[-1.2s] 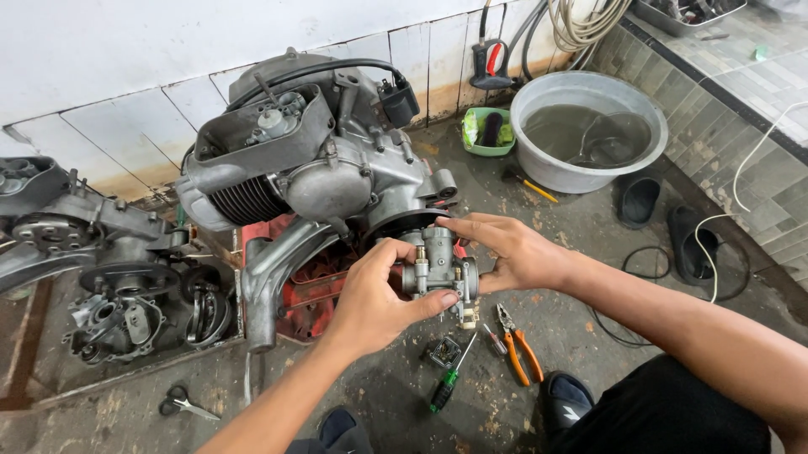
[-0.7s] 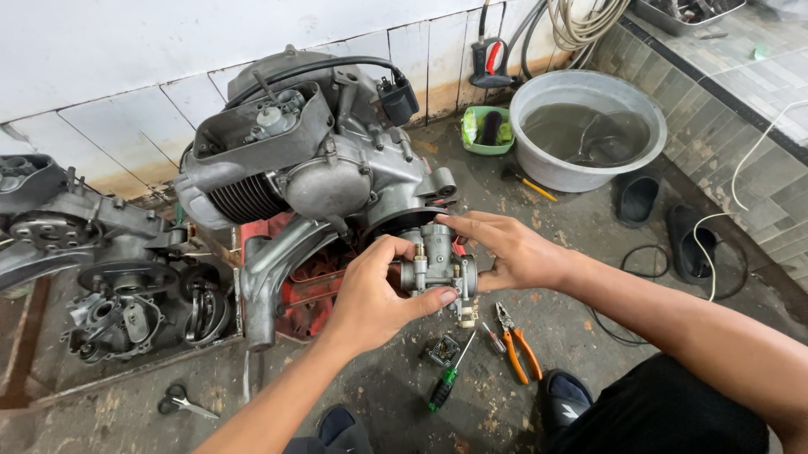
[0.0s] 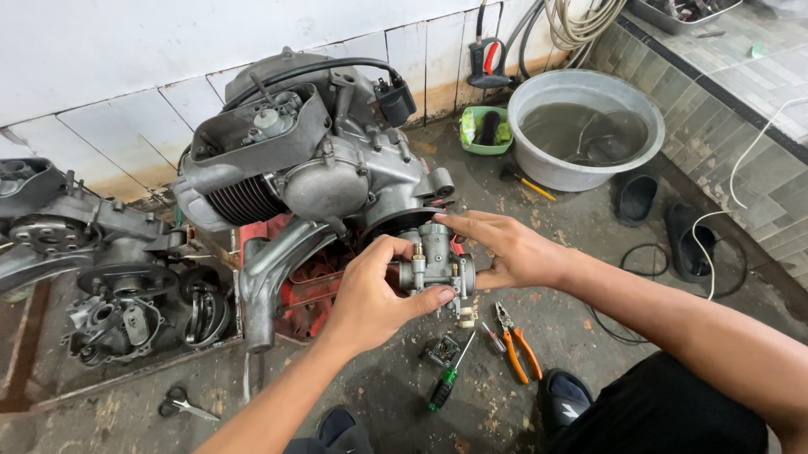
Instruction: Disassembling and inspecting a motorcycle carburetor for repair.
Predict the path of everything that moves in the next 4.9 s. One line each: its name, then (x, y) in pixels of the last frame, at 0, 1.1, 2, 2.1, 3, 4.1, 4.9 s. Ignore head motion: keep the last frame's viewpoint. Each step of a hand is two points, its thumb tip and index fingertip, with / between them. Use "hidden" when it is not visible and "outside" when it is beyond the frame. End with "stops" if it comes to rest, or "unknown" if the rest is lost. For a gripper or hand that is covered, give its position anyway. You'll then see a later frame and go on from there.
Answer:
left hand: (453, 299)/(416, 266) (448, 292)/(415, 261) (423, 294)/(412, 235) (421, 293)/(416, 225) (405, 291)/(420, 227) (423, 270)/(413, 263) (422, 279)/(408, 261)
right hand: (454, 282)/(440, 216) (453, 280)/(439, 216) (455, 271)/(444, 203) (455, 268)/(446, 200) (454, 260)/(443, 209) (454, 258)/(430, 232) (456, 265)/(433, 234)

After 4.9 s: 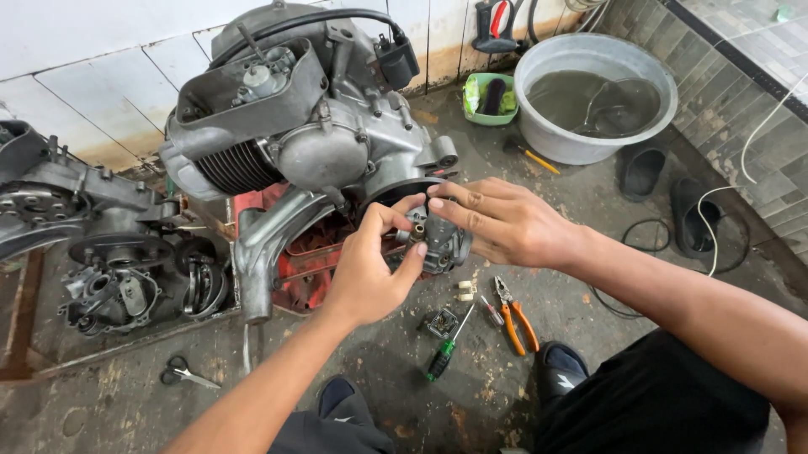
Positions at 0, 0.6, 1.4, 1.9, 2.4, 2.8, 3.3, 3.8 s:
silver metal carburetor: (436, 241) (429, 251) (430, 266) (431, 252) (431, 249) (435, 251) (439, 248) (444, 245)
left hand: (424, 250)/(410, 232) (434, 293)/(423, 210) (441, 301)/(444, 216) (437, 285)/(436, 235) (430, 274)/(438, 225) (425, 274)/(443, 224) (432, 282)/(438, 227) (447, 276)/(444, 228)
right hand: (461, 235)/(437, 202) (470, 253)/(432, 227) (469, 260)/(422, 265) (460, 241)/(435, 206) (480, 225)/(448, 201) (468, 263)/(439, 215) (466, 262)/(456, 216) (509, 290)/(516, 282)

